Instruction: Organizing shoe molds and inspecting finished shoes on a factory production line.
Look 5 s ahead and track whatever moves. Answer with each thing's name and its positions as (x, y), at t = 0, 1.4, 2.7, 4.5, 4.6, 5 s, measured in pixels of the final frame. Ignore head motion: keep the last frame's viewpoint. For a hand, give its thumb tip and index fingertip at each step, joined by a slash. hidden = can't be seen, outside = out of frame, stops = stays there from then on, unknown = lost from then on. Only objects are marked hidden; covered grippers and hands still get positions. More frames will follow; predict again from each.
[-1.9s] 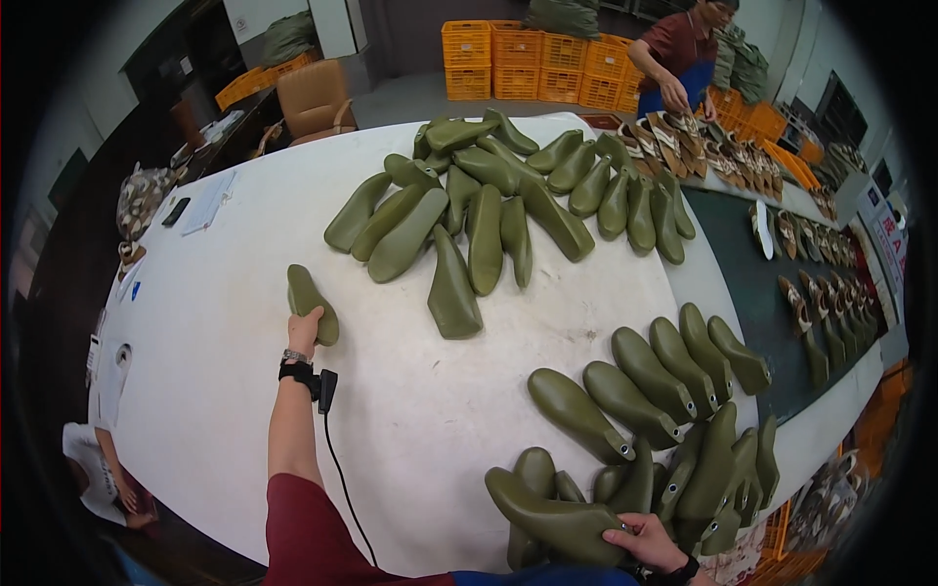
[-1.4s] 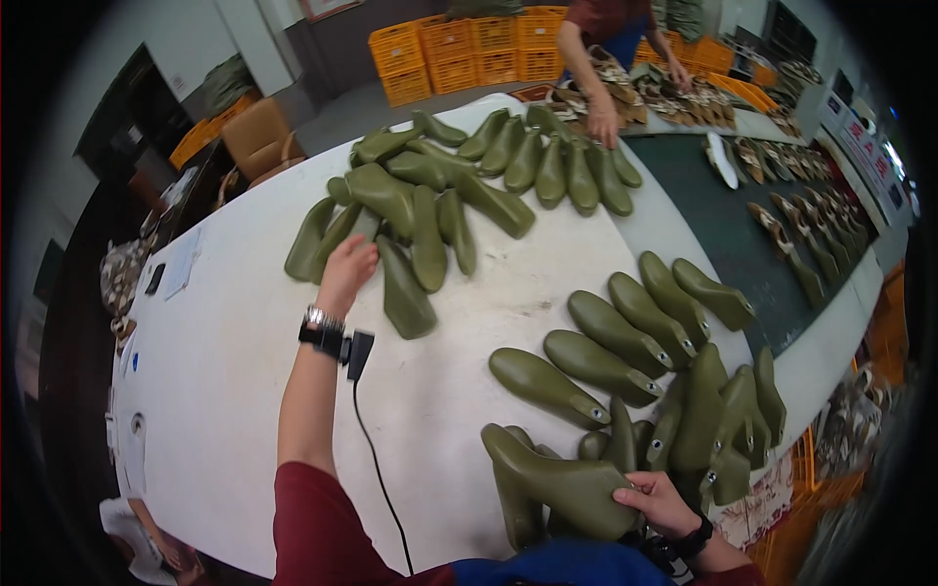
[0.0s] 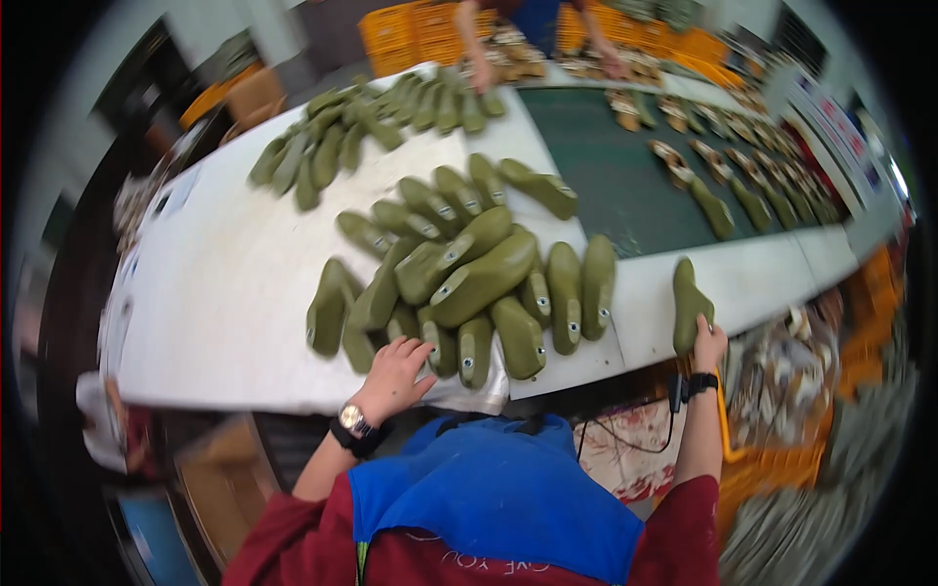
green plastic shoe last: (689, 305) (676, 294) (668, 251) (669, 254) (667, 254) (655, 245)
left hand: (429, 380)/(428, 344) (491, 389)/(497, 362) (465, 371)/(459, 352) (541, 394)/(534, 384) (542, 392)/(535, 382) (552, 383)/(544, 372)
right hand: (700, 317)/(701, 324) (674, 318)/(694, 307) (687, 279)/(690, 253) (688, 276)/(690, 249) (686, 275)/(688, 249) (672, 265)/(677, 238)

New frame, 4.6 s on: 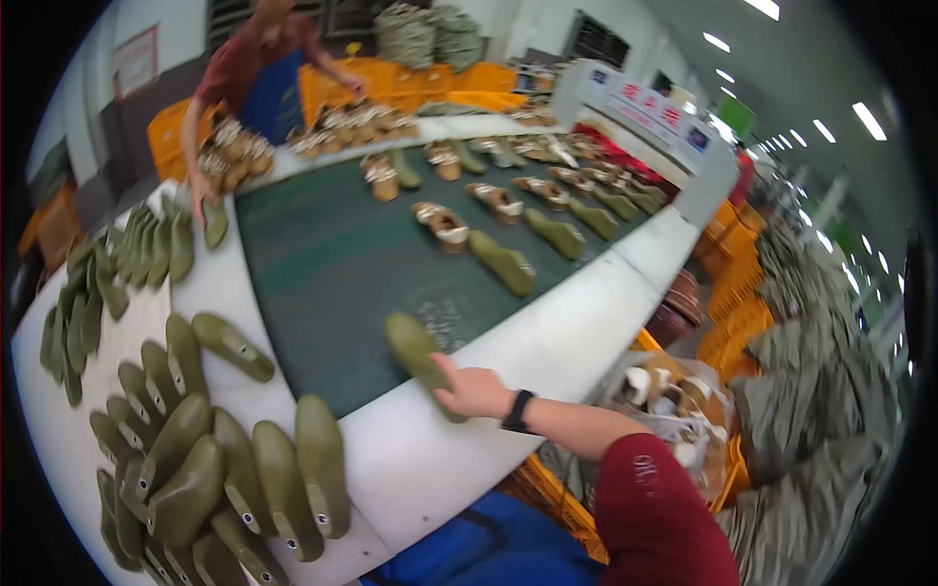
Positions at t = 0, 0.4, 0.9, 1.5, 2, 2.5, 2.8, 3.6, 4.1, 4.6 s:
green plastic shoe last: (422, 362) (431, 369) (428, 370) (390, 292) (377, 290) (399, 288) stops
green plastic shoe last: (322, 464) (322, 464) (322, 464) (322, 464) (322, 464) (322, 464) (318, 457) (402, 406) (401, 401) (417, 390)
green plastic shoe last: (287, 489) (287, 489) (287, 489) (287, 489) (287, 489) (287, 489) (280, 480) (357, 425) (358, 423) (381, 431)
green plastic shoe last: (242, 472) (242, 472) (242, 472) (242, 472) (242, 472) (242, 472) (242, 472) (242, 472) (255, 472) (341, 455)
left hand: (346, 551)/(336, 540) (352, 539)/(340, 529) (359, 577)/(351, 570) outside outside (329, 582)/(316, 561) (316, 533)/(266, 507) (390, 512)/(369, 479) (281, 502)/(231, 472) (408, 493)/(359, 459)
right hand: (444, 394)/(439, 357) (421, 386)/(420, 346) (441, 396)/(438, 351) (399, 299)/(405, 269) (398, 315)/(388, 286) (320, 520)/(295, 491) (323, 513)/(318, 488) (375, 466)/(372, 433) (381, 461)/(378, 433) (402, 457)/(402, 426)

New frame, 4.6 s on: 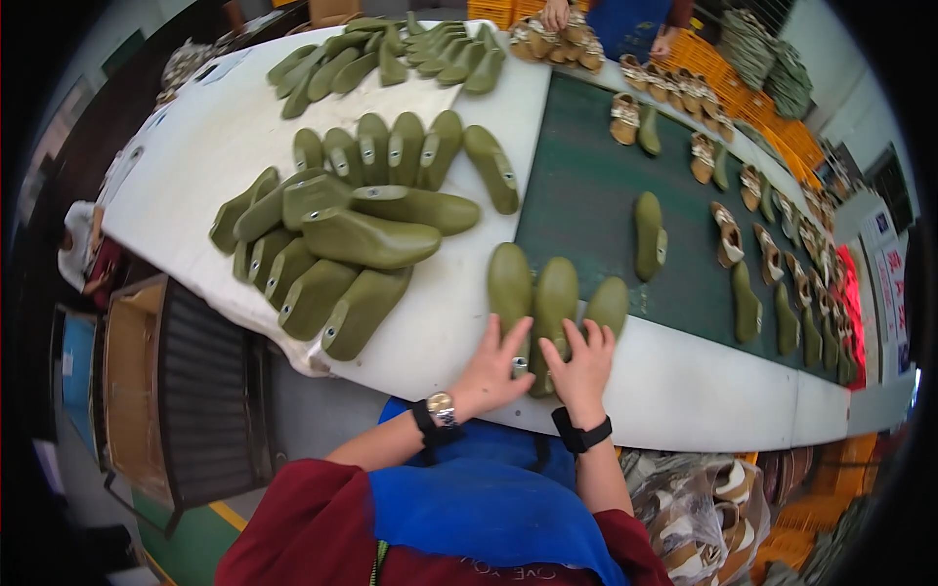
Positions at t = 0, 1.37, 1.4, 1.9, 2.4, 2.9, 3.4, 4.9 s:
green plastic shoe last: (604, 312) (613, 316) (615, 316) (615, 317) (613, 312) (610, 320) (635, 281) (572, 196)
green plastic shoe last: (315, 297) (414, 283) (418, 287) (428, 296) stops
green plastic shoe last: (418, 208) (418, 208) (418, 208) (458, 216) (383, 290) (388, 275) (385, 267) (385, 267)
left hand: (523, 373)/(522, 317) (381, 302)/(357, 292) (391, 318)/(364, 309) (423, 221)/(409, 201) (374, 310)/(347, 312) (419, 312)/(399, 271) (438, 319)/(430, 297) (411, 312)/(399, 293)
right hand: (548, 345)/(570, 325) (555, 343)/(580, 325) (555, 343)/(579, 324) (554, 340)/(579, 323) (552, 341)/(577, 322) (580, 343)/(609, 321) (654, 283)/(654, 269) (504, 180)/(511, 154)

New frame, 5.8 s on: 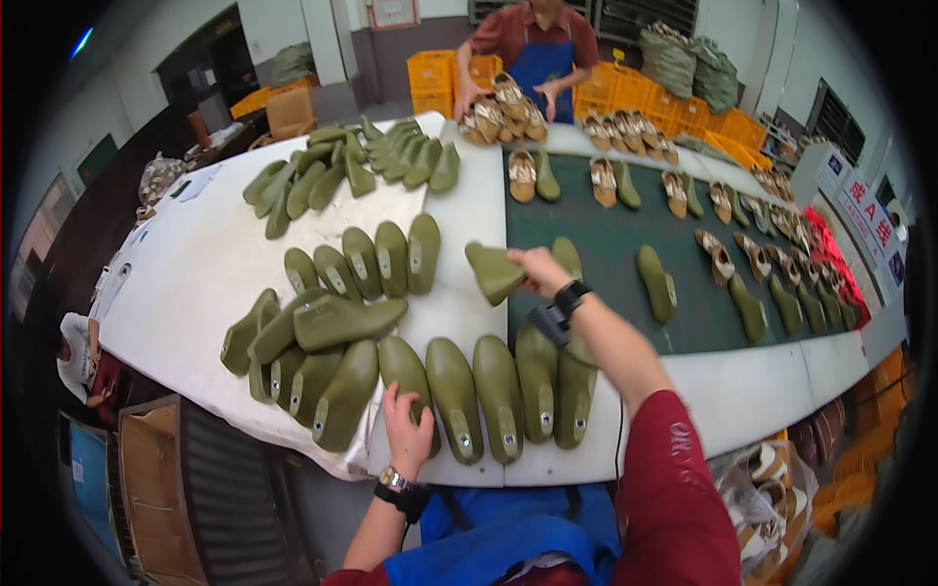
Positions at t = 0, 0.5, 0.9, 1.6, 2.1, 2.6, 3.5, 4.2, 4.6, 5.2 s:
green plastic shoe last: (575, 393) (575, 393) (575, 393) (575, 393) (551, 358) (554, 361) (557, 391) stops
green plastic shoe last: (536, 379) (536, 379) (536, 379) (536, 379) (536, 379) (522, 335) (524, 364) (519, 376) stops
green plastic shoe last: (498, 397) (498, 397) (498, 397) (498, 397) (479, 360) (479, 351) (483, 346) (480, 375) stops
green plastic shoe last: (494, 272) (631, 396) (608, 402) (575, 400) (570, 411) (573, 410) (585, 425) (579, 430) stops
bunch of tan and white sneakers: (503, 114) (503, 114) (503, 114) (503, 114) (503, 114) (503, 114) (503, 114) (503, 114) (492, 190) (498, 225)
left hand: (425, 412)/(415, 398) (420, 413)/(396, 385) (408, 408)/(389, 381) (435, 406)/(404, 370) (485, 414)/(484, 360) (537, 394)/(528, 352) (510, 411)/(519, 361) (396, 188)/(362, 185) (409, 157)/(386, 175) (464, 201)/(477, 211)
right hand: (509, 254)/(510, 268) (646, 405)/(659, 387) (616, 414)/(631, 394) (579, 413)/(602, 390) (559, 386)/(560, 346) (551, 392)/(554, 356) (555, 423)/(570, 387) (640, 237)/(628, 252) (567, 180)/(561, 206) (537, 221)/(525, 221)

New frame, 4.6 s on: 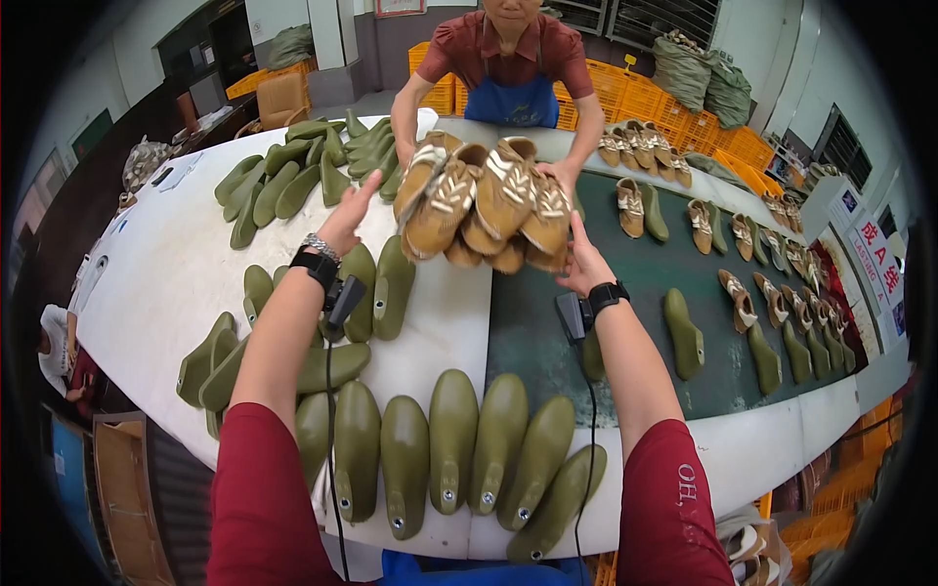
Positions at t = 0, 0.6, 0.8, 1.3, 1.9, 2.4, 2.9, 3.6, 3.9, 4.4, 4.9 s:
bunch of tan and white sneakers: (484, 202) (488, 248) (514, 242) (680, 459) (628, 518) (650, 504) (654, 513) stops
tan sneaker with white stripes: hidden hidden hidden (551, 325) (551, 325) (551, 325) (551, 325) (532, 316) (543, 306) (607, 330) outside
tan sneaker with white stripes: hidden hidden (641, 210) (690, 373) (690, 373) (690, 373) (690, 373) (670, 359) (677, 346) (701, 475) (714, 499)
tan sneaker with white stripes: hidden hidden hidden (739, 441) (623, 513) (641, 485) (725, 468) (727, 459) stops
left hand: (379, 174)/(356, 189) (442, 237)/(459, 246) (498, 270)/(499, 253) (698, 492)/(717, 447) (619, 481)/(648, 461) (629, 432)/(651, 419) (717, 420)/(726, 412) (539, 347)/(499, 321) (522, 326)/(505, 303) (524, 356)/(527, 320) outside
right hand: (574, 212)/(562, 238) (533, 267)/(517, 261) (547, 303)/(526, 292) (619, 505)/(621, 489) outside (693, 522)/(698, 513) (708, 543)/(720, 524) (680, 406)/(691, 390) (699, 376)/(703, 372) (721, 490)/(720, 476) (612, 570)/(578, 557)

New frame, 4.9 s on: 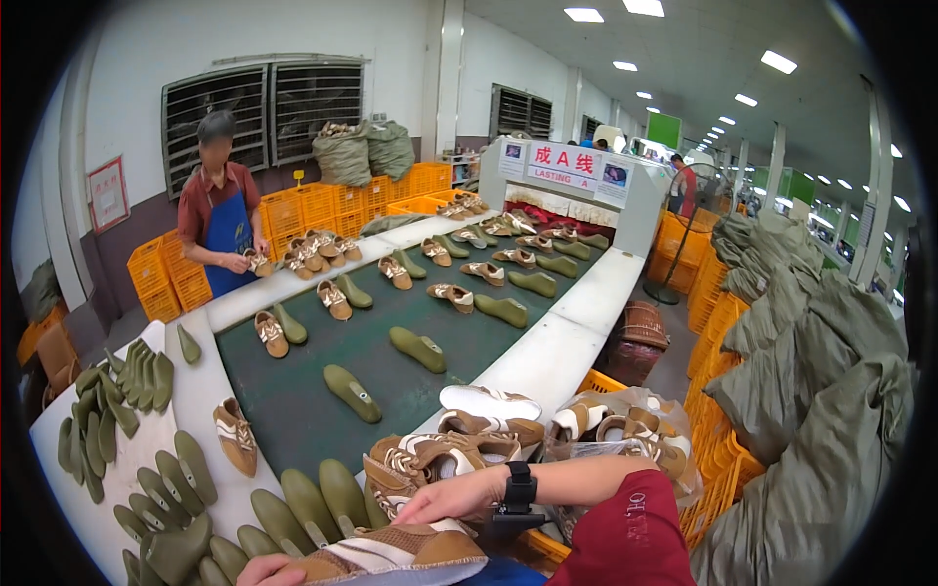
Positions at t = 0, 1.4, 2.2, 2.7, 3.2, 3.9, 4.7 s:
tan sneaker with white stripes: (388, 557) (322, 515) (326, 513) (322, 510) (307, 520) (347, 397) (308, 375)
left hand: (300, 582)/(302, 570) (330, 541)/(309, 519) (299, 528)/(293, 519) (336, 546)/(337, 526) (312, 543)/(299, 516) (335, 574)/(305, 549) outside/(313, 562)
right hand: (406, 521)/(390, 533) (364, 530)/(342, 501) (374, 542)/(359, 550) (361, 523)/(354, 507) (368, 542)/(352, 515) (384, 395)/(385, 375) (247, 443)/(228, 421)

